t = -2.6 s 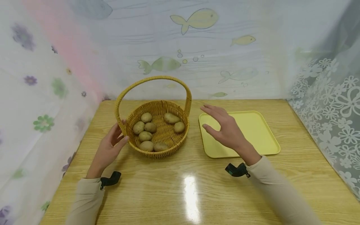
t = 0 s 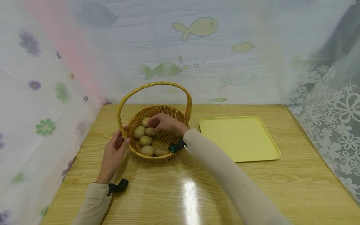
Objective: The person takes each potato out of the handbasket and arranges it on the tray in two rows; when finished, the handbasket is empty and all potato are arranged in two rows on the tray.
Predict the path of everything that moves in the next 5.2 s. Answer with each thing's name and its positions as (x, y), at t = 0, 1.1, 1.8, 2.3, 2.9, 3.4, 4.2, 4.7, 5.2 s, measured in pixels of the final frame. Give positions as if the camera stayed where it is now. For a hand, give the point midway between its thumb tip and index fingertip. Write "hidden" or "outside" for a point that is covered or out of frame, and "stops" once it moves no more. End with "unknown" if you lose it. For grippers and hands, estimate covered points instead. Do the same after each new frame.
small brown oval potato: (151, 132) (152, 130) (164, 127) (176, 127) (194, 121) (205, 120) (210, 123) (210, 126) (209, 127)
right hand: (149, 129) (150, 129) (162, 127) (175, 127) (192, 120) (202, 120) (207, 123) stops

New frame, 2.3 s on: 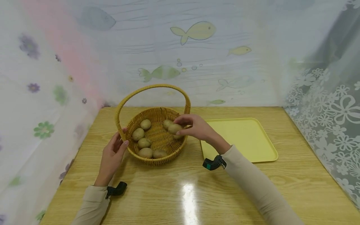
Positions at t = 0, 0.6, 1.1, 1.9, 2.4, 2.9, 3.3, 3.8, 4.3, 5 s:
small brown oval potato: (175, 129) (192, 122) (203, 122) (208, 125) (208, 128) (207, 129) (208, 128) hidden hidden (207, 128)
right hand: (173, 128) (191, 122) (200, 122) (206, 125) (205, 126) (204, 127) (204, 125) (189, 120) (174, 120) (151, 118)

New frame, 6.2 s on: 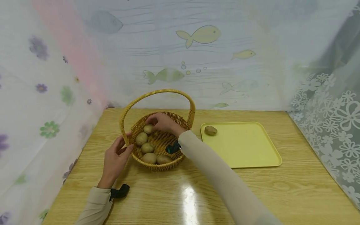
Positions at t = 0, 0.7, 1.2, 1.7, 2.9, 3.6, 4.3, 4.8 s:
pale oval potato: (149, 129) (151, 130) (151, 124) (151, 122) (153, 124) (159, 127) (171, 127) (185, 125)
right hand: (147, 127) (147, 129) (147, 124) (147, 122) (149, 124) (155, 128) (167, 128) (181, 126)

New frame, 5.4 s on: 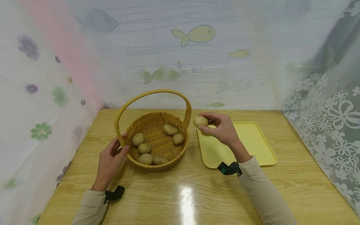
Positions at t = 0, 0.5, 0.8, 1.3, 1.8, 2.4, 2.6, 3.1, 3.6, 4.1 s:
pale oval potato: (201, 122) (213, 119) (218, 121) (222, 121) (223, 125) (222, 128) stops
right hand: (198, 121) (210, 119) (214, 120) (219, 121) (221, 124) (220, 127) (220, 127) (219, 122) (206, 121) (192, 123)

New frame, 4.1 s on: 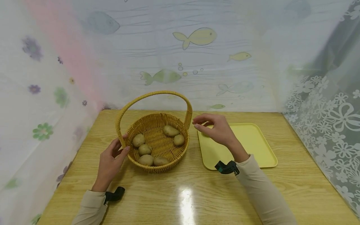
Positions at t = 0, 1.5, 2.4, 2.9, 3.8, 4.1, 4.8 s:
large round potato: (138, 141) (138, 141) (138, 141) (138, 141) (144, 138) (144, 135) (145, 130)
right hand: (193, 124) (145, 128) (141, 135) (138, 140) (142, 138) (141, 135) (141, 130)

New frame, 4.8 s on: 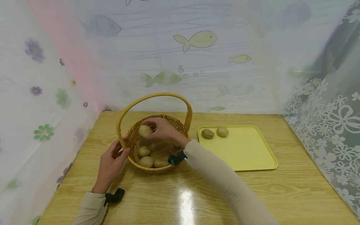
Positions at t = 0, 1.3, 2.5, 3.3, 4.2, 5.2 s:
large round potato: (146, 131) (153, 132) (165, 132) (177, 131) (200, 127) (221, 122)
right hand: (142, 132) (151, 131) (164, 132) (176, 131) (198, 126) (220, 122)

